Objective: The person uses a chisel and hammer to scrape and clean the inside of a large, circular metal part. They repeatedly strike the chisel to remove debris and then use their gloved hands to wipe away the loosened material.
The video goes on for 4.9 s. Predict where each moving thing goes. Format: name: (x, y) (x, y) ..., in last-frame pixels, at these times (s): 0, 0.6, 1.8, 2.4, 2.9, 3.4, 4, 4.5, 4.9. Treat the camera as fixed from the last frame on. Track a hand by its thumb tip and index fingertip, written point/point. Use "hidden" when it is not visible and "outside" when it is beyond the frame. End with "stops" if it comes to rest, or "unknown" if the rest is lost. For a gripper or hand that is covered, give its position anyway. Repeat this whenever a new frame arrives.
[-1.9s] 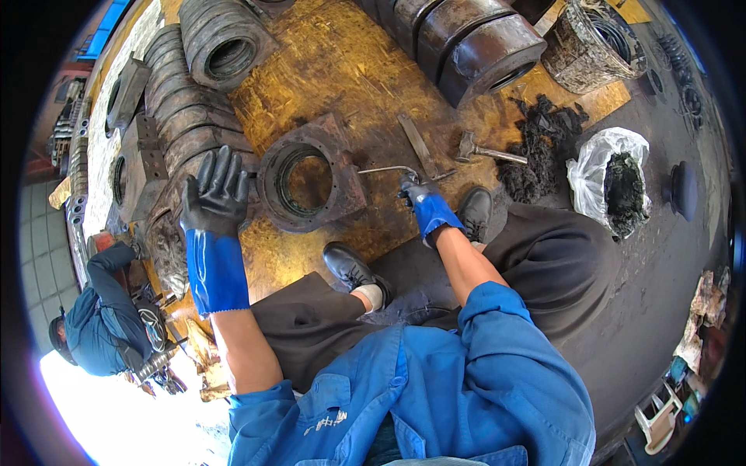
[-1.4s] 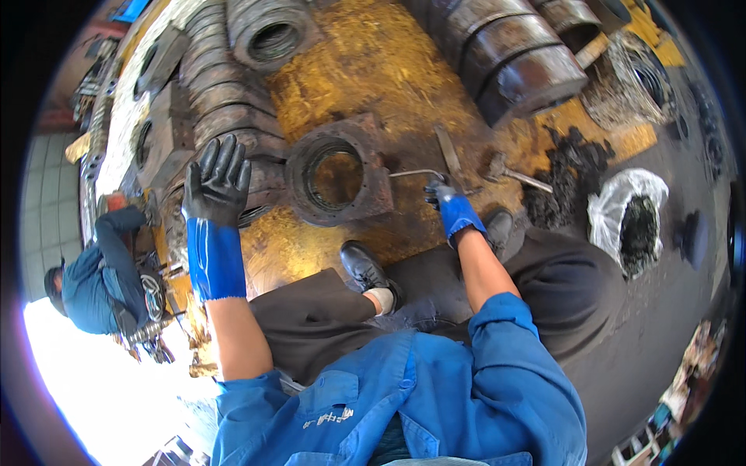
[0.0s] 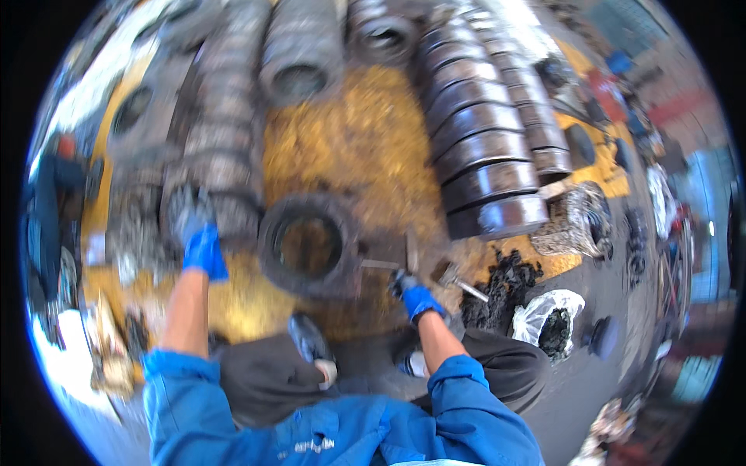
thin bent metal rod: (381, 264) (382, 268) (377, 268) (379, 268) (370, 270) (367, 271) (381, 272) stops
right hand: (388, 271)/(382, 277) (392, 272)/(385, 278) (386, 273)/(380, 280) (386, 274)/(382, 281) (375, 274)/(370, 280) (371, 273)/(365, 280) (388, 276)/(384, 284) (379, 272)/(374, 280) (380, 273)/(375, 282)

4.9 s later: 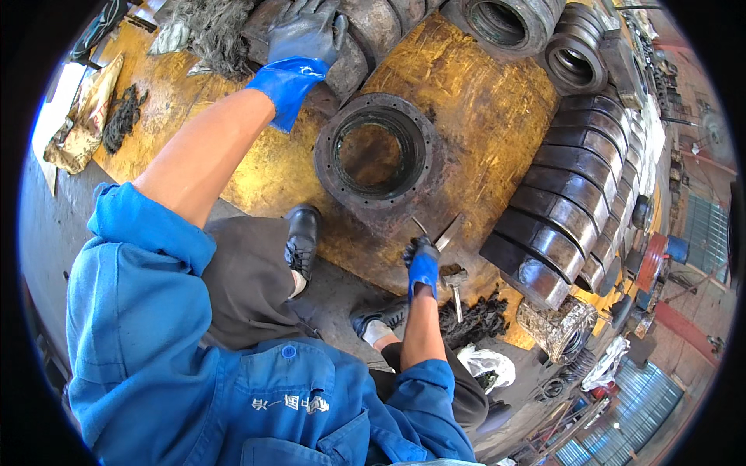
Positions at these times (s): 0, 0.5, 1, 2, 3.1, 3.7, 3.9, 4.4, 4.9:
thin bent metal rod: (421, 227) (417, 222) (409, 222) (414, 223) (421, 228) (408, 222) (421, 231) (431, 236) (447, 211)
right hand: (420, 234)/(409, 237) (417, 228)/(407, 232) (413, 223)/(402, 226) (413, 224)/(401, 229) (423, 234)/(411, 240) (406, 223)/(396, 227) (428, 241)/(416, 247) (440, 254)/(431, 260) (457, 229)/(447, 235)

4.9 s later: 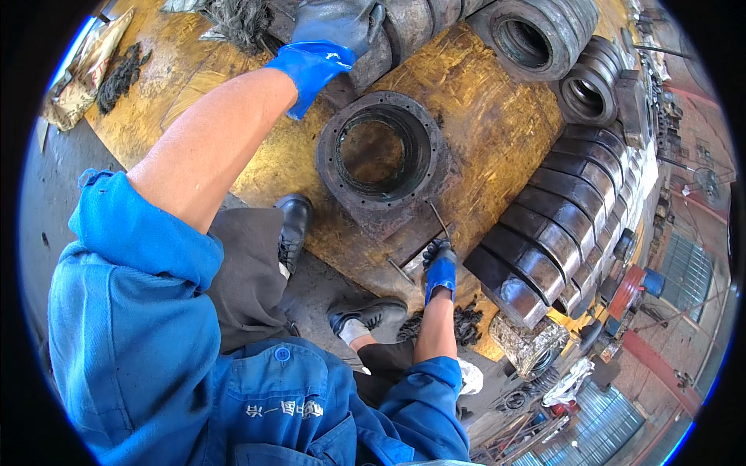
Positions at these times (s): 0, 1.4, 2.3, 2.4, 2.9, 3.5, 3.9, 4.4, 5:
left hand: (379, 8)/outside (390, 5)/outside (380, 6)/outside (383, 6)/outside (389, 12)/outside (363, 15)/outside (357, 23)/(359, 2) (369, 22)/(369, 4) (380, 11)/outside
right hand: (446, 239)/(436, 243) (441, 225)/(430, 227) (438, 225)/(428, 228) (434, 214)/(422, 219) (436, 210)/(425, 214) (428, 210)/(417, 213) (422, 208)/(412, 213) (435, 218)/(425, 226) (437, 219)/(426, 224)

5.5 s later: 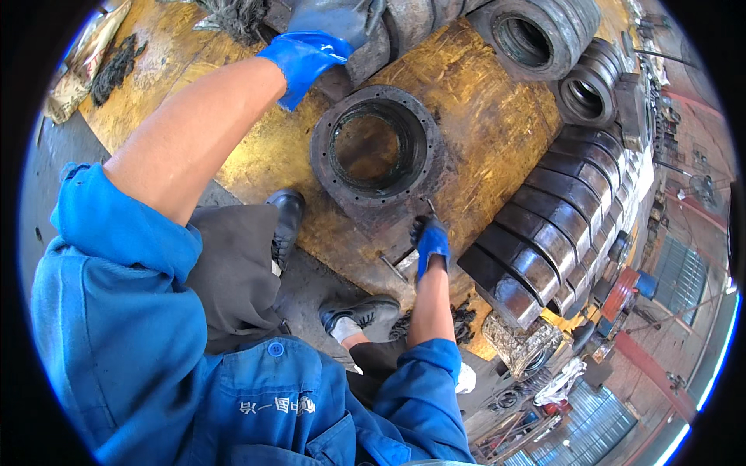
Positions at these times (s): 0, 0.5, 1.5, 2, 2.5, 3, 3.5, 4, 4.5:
thin bent metal rod: (431, 207) (438, 223) (453, 293) stops
flat steel scraper with T-handle: (408, 259) (408, 259) (433, 253) (432, 251) (424, 284) (426, 283) (422, 289) (443, 271) (381, 178)
left hand: (368, 13)/outside (372, 2)/outside outside outside outside outside outside (374, 3)/outside (371, 1)/outside
right hand: (429, 210)/(417, 218) (452, 244)/(439, 250) (386, 264)/(389, 262) (391, 260)/(395, 258) (431, 283)/(431, 278) (437, 297)/(436, 286) (427, 290)/(418, 284) (459, 274)/(455, 269) (434, 188)/(434, 178)

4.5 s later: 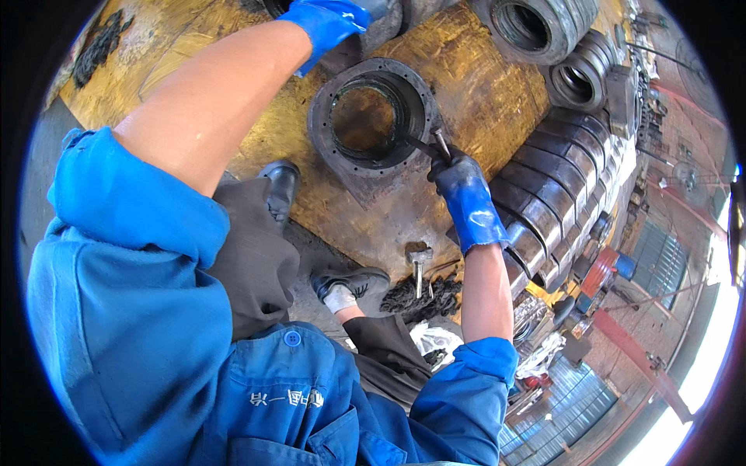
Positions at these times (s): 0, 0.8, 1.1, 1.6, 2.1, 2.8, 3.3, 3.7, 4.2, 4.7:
flat steel scraper with T-handle: (427, 148) (418, 137) (415, 141) (402, 156) (406, 154) (405, 163) (425, 138) (415, 145) (408, 162) (390, 168)
right hand: (437, 163)/(436, 153) (427, 145)/(434, 150) (427, 151)/(432, 161) (402, 158)/(415, 177) (404, 152)/(421, 176) (417, 167)/(417, 181) (442, 149)/(445, 152) (427, 155)/(432, 164) (412, 165)/(414, 185) (395, 177)/(393, 192)

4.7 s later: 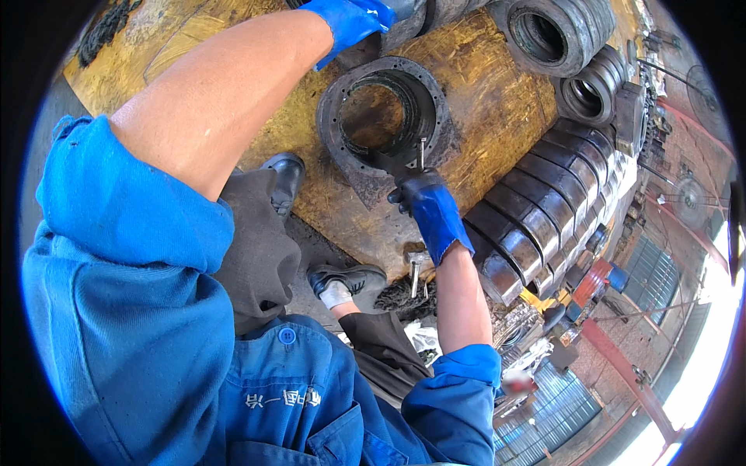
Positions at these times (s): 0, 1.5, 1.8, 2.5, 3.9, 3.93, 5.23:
flat steel scraper with T-handle: (395, 168) (480, 362) (425, 371) (382, 347) (392, 115) (389, 115) (355, 140)
right hand: (400, 177)/(397, 192) (492, 359)/(486, 351) (423, 369)/(420, 366) (375, 356)/(386, 358) (382, 125)/(385, 124) (380, 121)/(382, 122) (366, 153)/(358, 146)

